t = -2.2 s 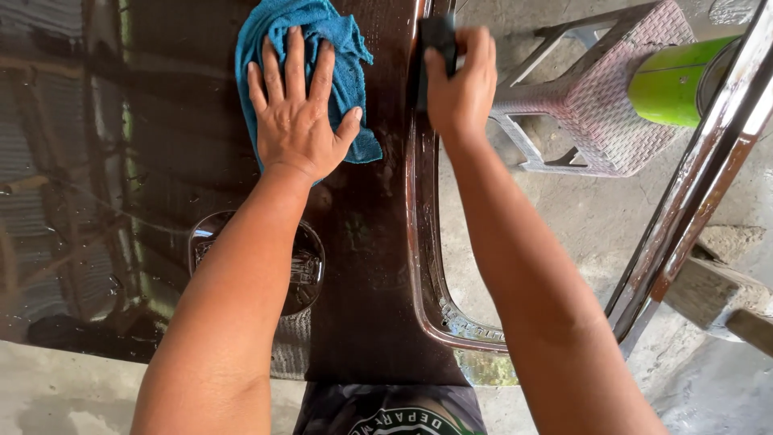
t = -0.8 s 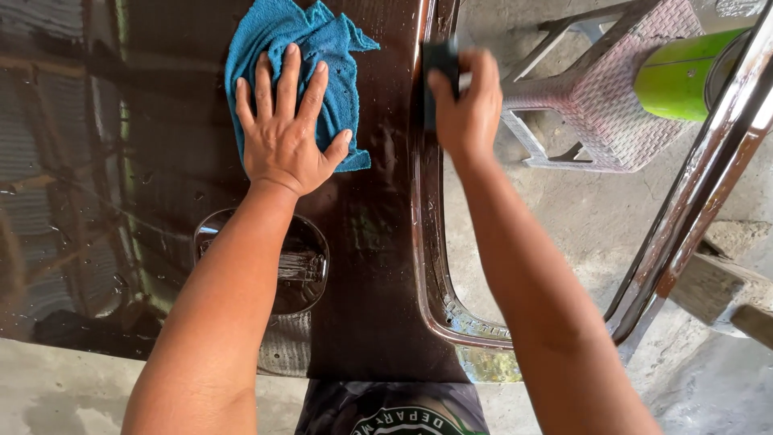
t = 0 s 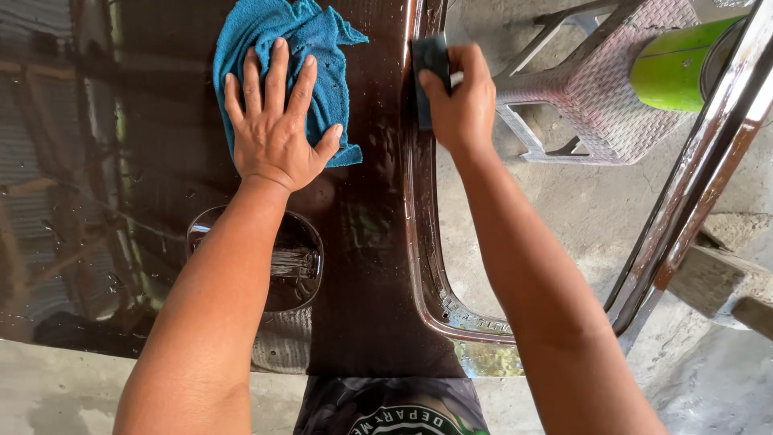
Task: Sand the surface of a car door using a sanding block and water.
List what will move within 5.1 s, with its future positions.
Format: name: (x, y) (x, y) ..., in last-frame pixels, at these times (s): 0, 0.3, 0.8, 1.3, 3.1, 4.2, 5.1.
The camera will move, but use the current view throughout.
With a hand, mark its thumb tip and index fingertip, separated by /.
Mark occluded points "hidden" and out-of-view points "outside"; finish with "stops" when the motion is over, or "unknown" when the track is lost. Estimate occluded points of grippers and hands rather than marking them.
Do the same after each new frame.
blue cloth: (286, 79) (281, 74) (286, 79) (278, 76) hidden (424, 377) (416, 322)
dark gray sanding block: (430, 80) (433, 182) (437, 63) (437, 177) (434, 270) (488, 340) (494, 340)
right hand: (428, 82)/(448, 68) (429, 179)/(448, 167) (433, 64)/(456, 53) (433, 171)/(454, 160) (432, 271)/(448, 256) (485, 340)/(497, 325) (492, 342)/(503, 325)

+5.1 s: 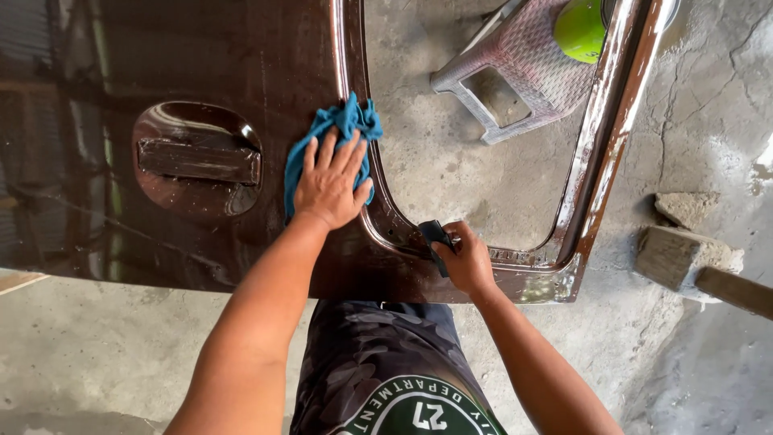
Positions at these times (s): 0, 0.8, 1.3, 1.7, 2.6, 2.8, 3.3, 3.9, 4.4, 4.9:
blue cloth: (332, 151) outside (326, 78) (379, 268) (376, 341) (376, 341) (400, 291) (547, 302) (568, 301) (562, 305)
dark gray sanding block: (437, 245) (414, 223) (415, 230) (472, 266) (411, 286) (384, 272) (326, 235) (439, 250) (477, 251) (459, 247)
left hand: (370, 182)/(364, 140) (364, 11)/outside (378, 138)/(362, 97) (419, 277)/(397, 238) (402, 293)/(402, 292) (381, 280)/(381, 277) (324, 241)/(331, 231) (433, 250)/(442, 238) (472, 251)/(479, 237) (456, 249)/(461, 235)
right hand: (435, 245)/(445, 231) (413, 226)/(426, 213) (414, 232)/(425, 216) (470, 267)/(479, 251) (417, 280)/(420, 273) (392, 267)/(396, 257) (357, 263)/(381, 230) (502, 258)/(530, 255) (520, 262)/(540, 258) (522, 266)/(545, 268)

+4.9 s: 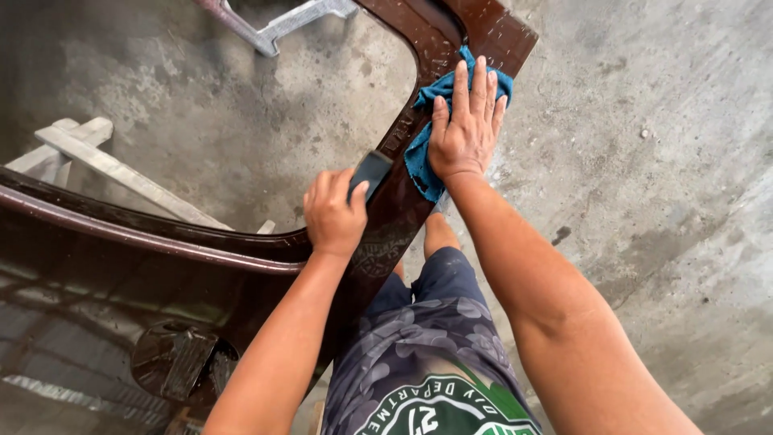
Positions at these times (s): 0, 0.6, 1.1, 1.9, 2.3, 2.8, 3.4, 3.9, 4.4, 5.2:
blue cloth: (454, 121) (429, 152) (435, 153) (436, 145) (439, 146) (441, 139) (441, 145) (441, 145) (359, 269) (380, 230)
dark gray sanding block: (367, 178) (374, 163) (361, 187) (399, 121) (363, 161) (368, 156) (377, 136) (336, 192) (288, 229) (298, 232)
left hand: (366, 183)/(354, 169) (374, 172)/(361, 158) (360, 193)/(349, 179) (394, 136)/(382, 125) (362, 167)/(349, 155) (365, 165)/(354, 153) (375, 144)/(364, 132) (334, 196)/(324, 186) (288, 228)/(281, 220) (298, 230)/(290, 223)
right hand: (437, 99)/(460, 62) (426, 129)/(452, 98) (431, 130)/(451, 98) (430, 132)/(451, 99) (427, 131)/(448, 99) (428, 129)/(450, 96) (427, 132)/(449, 99) (410, 121)/(428, 81) (314, 283)/(318, 235) (356, 233)/(353, 215)

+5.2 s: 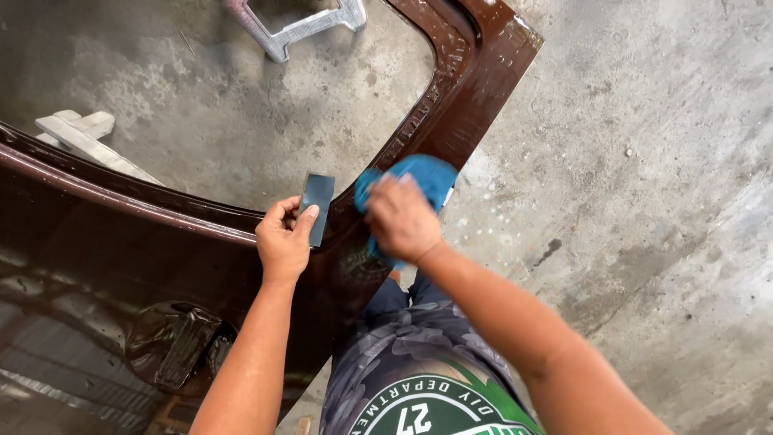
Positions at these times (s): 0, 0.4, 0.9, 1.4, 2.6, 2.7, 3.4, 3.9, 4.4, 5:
blue cloth: (408, 193) (423, 175) (486, 71) (491, 65) (478, 41) (470, 27) outside outside outside outside
dark gray sanding block: (315, 209) (346, 200) (410, 126) (406, 131) (416, 79) (412, 73) (412, 9) outside outside outside
left hand: (316, 207)/(307, 200) (343, 200)/(334, 190) (407, 134)/(395, 125) (405, 138)/(394, 129) (418, 81)/(405, 79) (412, 73)/(400, 77) (411, 3)/(401, 20) outside outside outside
right hand: (372, 213)/(371, 195) (402, 183)/(401, 165) (485, 55)/(504, 24) (486, 52)/(505, 21) (454, 43)/outside (439, 28)/outside outside outside outside outside

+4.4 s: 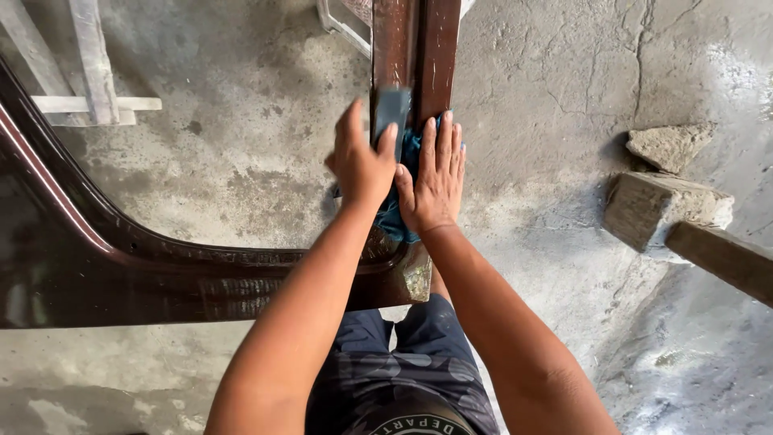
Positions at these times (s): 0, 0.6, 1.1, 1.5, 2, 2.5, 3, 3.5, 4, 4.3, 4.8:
dark gray sanding block: (390, 121) (398, 112) (397, 87) (379, 82) (381, 98) (396, 129) (391, 156) (378, 161) (386, 152) (397, 66) (387, 120)
left hand: (391, 129)/(351, 98) (397, 117)/(356, 91) (397, 97)/(358, 71) (384, 85)/(354, 71) (385, 102)/(362, 93) (398, 133)/(366, 110) (391, 153)/(358, 130) (380, 156)/(362, 145) (387, 151)/(366, 137) (399, 73)/(360, 58) (389, 122)/(358, 104)

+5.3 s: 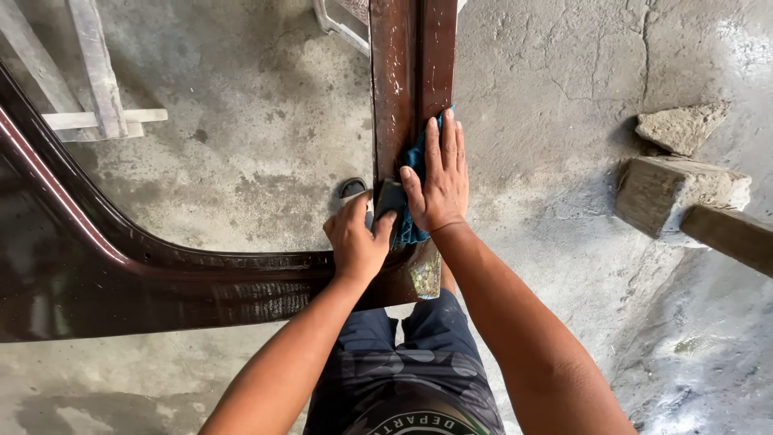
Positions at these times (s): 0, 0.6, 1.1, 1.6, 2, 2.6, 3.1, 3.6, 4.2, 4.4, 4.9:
blue cloth: (423, 181) (419, 175) (414, 212) (402, 115) (385, 47) (409, 194) (414, 207) (481, 207) (440, 151) (440, 150) (438, 145)
dark gray sanding block: (389, 210) (387, 211) (364, 141) (325, 188) (310, 204) (323, 218) (365, 213) (375, 210) (385, 199) (391, 139) (390, 105)
left hand: (392, 210)/(370, 189) (388, 212)/(365, 187) (368, 142)/(355, 145) (328, 190)/(322, 192) (312, 207)/(310, 208) (325, 218)/(319, 216) (369, 215)/(359, 211) (380, 210)/(369, 207) (392, 201)/(368, 197) (395, 143)/(355, 115) (396, 113)/(348, 80)
right hand: (403, 168)/(435, 119) (402, 168)/(436, 120) (380, 238)/(403, 193) (355, 120)/(388, 63) (332, 26)/outside (349, 245)/(357, 197) (426, 232)/(431, 215) (468, 234)/(476, 223) (419, 181)/(435, 148) (404, 184)/(431, 144) (398, 188)/(426, 143)

